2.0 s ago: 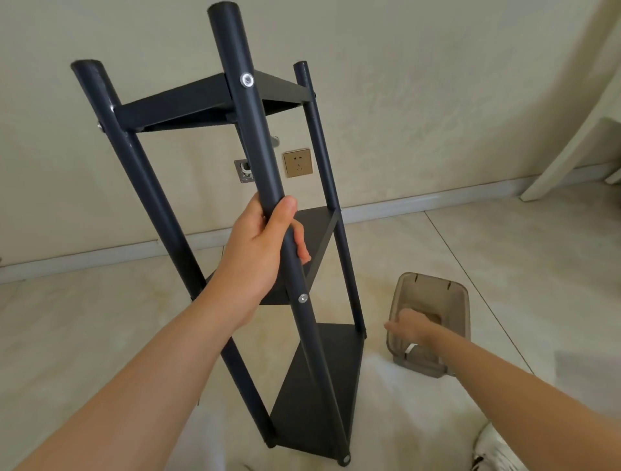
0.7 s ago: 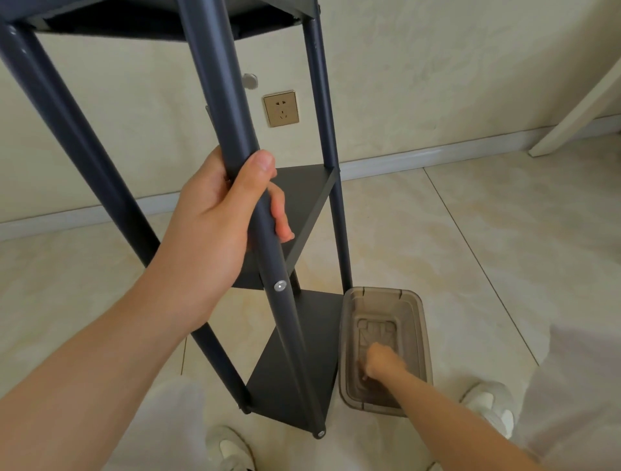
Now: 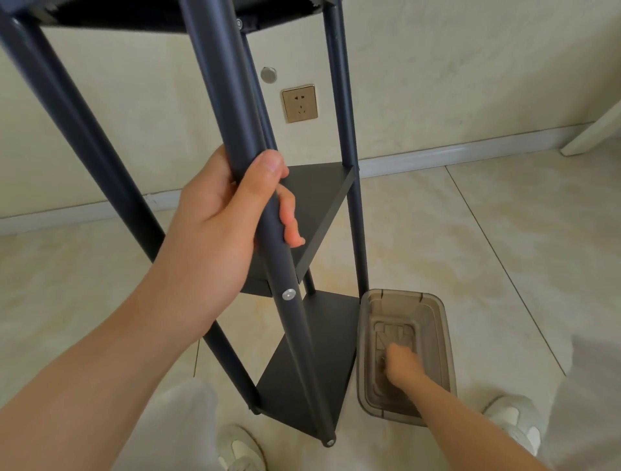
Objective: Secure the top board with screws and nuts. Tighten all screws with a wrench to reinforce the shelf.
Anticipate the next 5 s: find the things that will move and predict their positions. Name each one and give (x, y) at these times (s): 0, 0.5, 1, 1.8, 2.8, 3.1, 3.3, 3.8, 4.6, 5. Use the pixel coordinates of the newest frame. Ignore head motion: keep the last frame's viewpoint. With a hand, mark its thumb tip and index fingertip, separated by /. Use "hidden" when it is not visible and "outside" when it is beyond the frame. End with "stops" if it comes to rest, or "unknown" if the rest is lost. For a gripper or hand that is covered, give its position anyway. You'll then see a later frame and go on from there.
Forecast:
black three-tier shelf: (281, 225) (275, 229) (263, 247) (274, 262) (326, 263) (326, 264) (328, 269) (343, 268) (341, 267) (347, 273)
small silver wrench: hidden (393, 313) (364, 212) (377, 143) (331, 32) (296, 34) (288, 18) (298, 10) outside (272, 6)
left hand: (274, 155)/(288, 175) (284, 152)/(293, 177) (315, 149)/(316, 171) (307, 167)/(309, 197) (288, 123)/(305, 190) (275, 130)/(291, 153) (273, 134)/(300, 158) (288, 137)/(299, 183) (280, 143)/(291, 196) (276, 133)/(284, 201)
right hand: (395, 362)/(391, 362) (396, 308)/(394, 306) (365, 213)/(376, 230) (377, 140)/(365, 140) (338, 61)/(320, 86) (303, 68)/(289, 94) (301, 50)/(275, 74) (290, 49)/(282, 84) (286, 30)/(295, 82) (270, 33)/(256, 75)

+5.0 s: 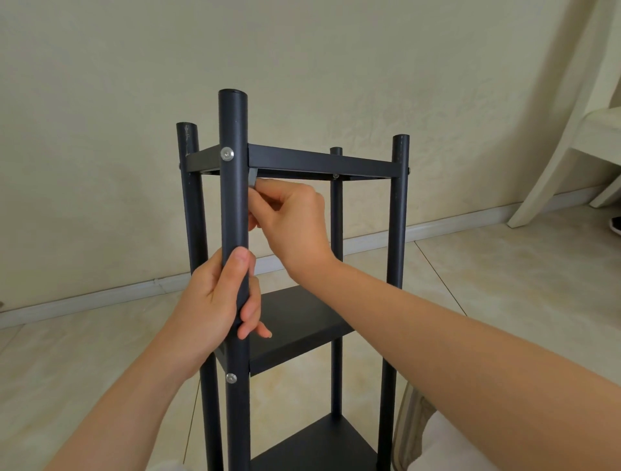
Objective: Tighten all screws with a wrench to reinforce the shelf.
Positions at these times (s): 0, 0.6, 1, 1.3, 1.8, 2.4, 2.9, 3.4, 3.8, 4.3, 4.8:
black three-tier shelf: (296, 319) (291, 315) (287, 319) (284, 322) (280, 326) (273, 328) (273, 327) (275, 328) (269, 325) (275, 322) (253, 319)
small silver wrench: (252, 179) (256, 184) (236, 182) (231, 183) (223, 187) (222, 190) (216, 190) (215, 190) (288, 222) (354, 211) (331, 210)
left hand: (251, 243)/(260, 277) (231, 237)/(241, 280) (225, 243)/(237, 285) (218, 248)/(232, 289) (219, 245)/(231, 291) (209, 254)/(222, 292) (202, 253)/(217, 291) (211, 258)/(212, 301) (224, 269)/(220, 273) (209, 273)/(214, 261) (168, 259)/(160, 268)
right hand: (252, 190)/(244, 209) (259, 201)/(253, 220) (240, 194)/(244, 228) (234, 188)/(237, 219) (225, 198)/(236, 231) (219, 205)/(223, 230) (216, 199)/(215, 231) (222, 201)/(222, 225) (289, 234)/(289, 250) (346, 226)/(343, 234) (323, 223)/(319, 234)

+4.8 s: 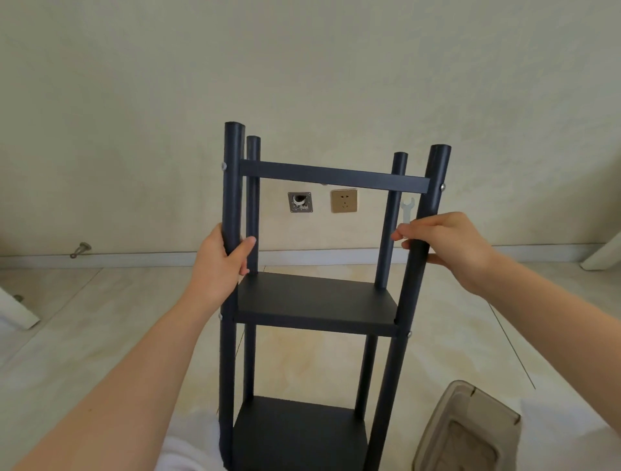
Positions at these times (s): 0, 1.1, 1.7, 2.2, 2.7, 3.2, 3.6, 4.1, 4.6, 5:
black three-tier shelf: (315, 301) (326, 312) (312, 310) (334, 313) (343, 318) (367, 322) (367, 324) (371, 327) (375, 330) (377, 330)
small silver wrench: (407, 215) (365, 236) (336, 215) (314, 202) (329, 201) (373, 193) (354, 194) (351, 183) stops
left hand: (251, 234)/(243, 240) (334, 297)/(298, 232) (380, 279)/(385, 304) (359, 266)/(355, 306) (344, 235)/(343, 283) (341, 229)/(341, 275) (337, 230)/(335, 278) (343, 235)/(337, 279) (343, 241)/(348, 277) (332, 233)/(350, 278)
right hand: (395, 226)/(391, 236) (355, 260)/(357, 269) (334, 236)/(329, 252) (308, 220)/(298, 236) (324, 220)/(312, 231) (366, 208)/(353, 223) (353, 204)/(340, 227) (351, 190)/(342, 214) (340, 191)/(350, 224) (345, 184)/(355, 222)

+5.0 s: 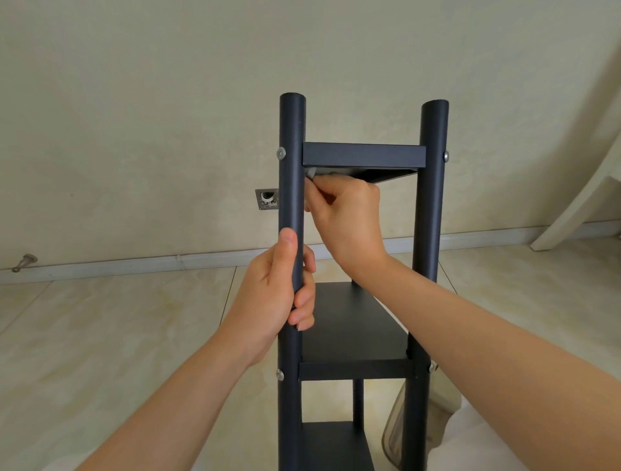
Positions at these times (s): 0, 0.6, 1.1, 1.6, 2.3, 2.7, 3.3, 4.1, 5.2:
black three-tier shelf: (344, 322) (343, 324) (347, 324) (346, 323) (351, 327) (348, 328) (345, 329) (329, 314) (325, 303)
small silver wrench: (310, 175) (323, 175) (312, 177) (310, 179) (323, 178) (315, 179) (308, 178) (378, 187) (374, 175)
left hand: (293, 226)/(317, 273) (293, 226)/(315, 274) (290, 224)/(313, 278) (295, 226)/(314, 281) (302, 228)/(319, 280) (299, 227)/(315, 280) (292, 227)/(310, 282) (291, 218)/(289, 259) (276, 219)/(267, 248)
right hand: (307, 177)/(320, 215) (325, 178)/(329, 211) (309, 187)/(308, 219) (310, 189)/(313, 216) (323, 188)/(328, 219) (311, 184)/(315, 222) (305, 182)/(316, 215) (379, 200)/(382, 223) (363, 189)/(350, 211)

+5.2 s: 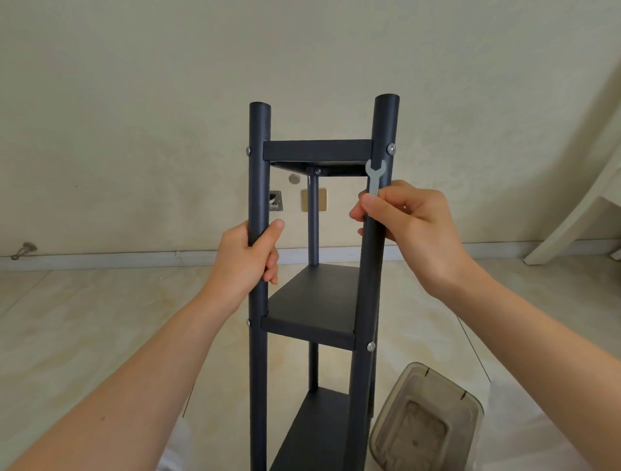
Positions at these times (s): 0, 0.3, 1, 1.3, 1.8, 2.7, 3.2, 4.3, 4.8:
black three-tier shelf: (322, 301) (323, 301) (326, 297) (322, 298) (307, 294) (312, 301) (308, 301) (291, 303) (289, 303)
small silver wrench: (375, 183) (362, 188) (326, 199) (331, 188) (334, 190) (300, 185) (293, 180) (259, 179) (256, 181)
left hand: (279, 219)/(270, 247) (272, 220)/(267, 241) (299, 231)/(283, 198) (313, 226)/(349, 251) (291, 218)/(312, 256) (273, 209)/(302, 259) (256, 211)/(282, 265) (225, 215)/(250, 268) (224, 215)/(247, 268)
right hand: (363, 195)/(350, 215) (351, 204)/(339, 218) (320, 220)/(305, 227) (324, 206)/(306, 206) (325, 208)/(310, 210) (290, 197)/(287, 217) (285, 194)/(275, 209) (255, 183)/(251, 213) (254, 187)/(255, 220)

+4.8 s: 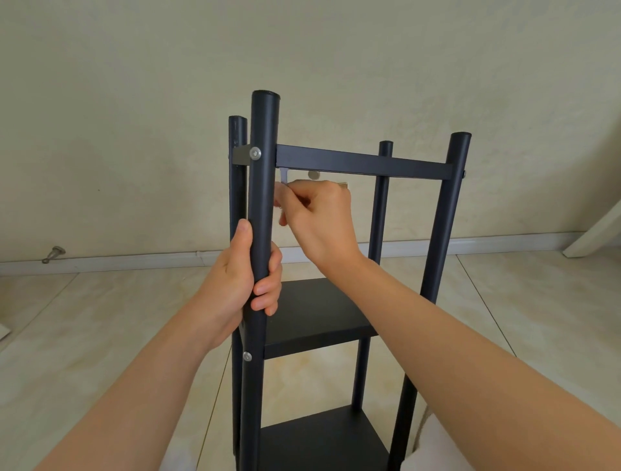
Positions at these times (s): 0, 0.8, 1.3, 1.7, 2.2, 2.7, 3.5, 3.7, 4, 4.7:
small silver wrench: (283, 177) (288, 177) (283, 177) (281, 178) (287, 180) (285, 180) (275, 188) (297, 216) (355, 217) (417, 209)
left hand: (253, 215)/(279, 273) (251, 218)/(280, 276) (248, 220)/(275, 279) (251, 223)/(275, 282) (252, 224)/(279, 283) (250, 224)/(277, 283) (248, 225)/(275, 284) (246, 225)/(274, 284) (246, 221)/(274, 280) (249, 237)/(247, 286)
right hand: (282, 184)/(283, 220) (283, 187)/(276, 211) (282, 181)/(275, 216) (281, 181)/(275, 213) (281, 190)/(280, 220) (280, 189)/(274, 221) (278, 195)/(279, 227) (299, 223)/(308, 249) (360, 224)/(355, 241) (412, 220)/(398, 230)

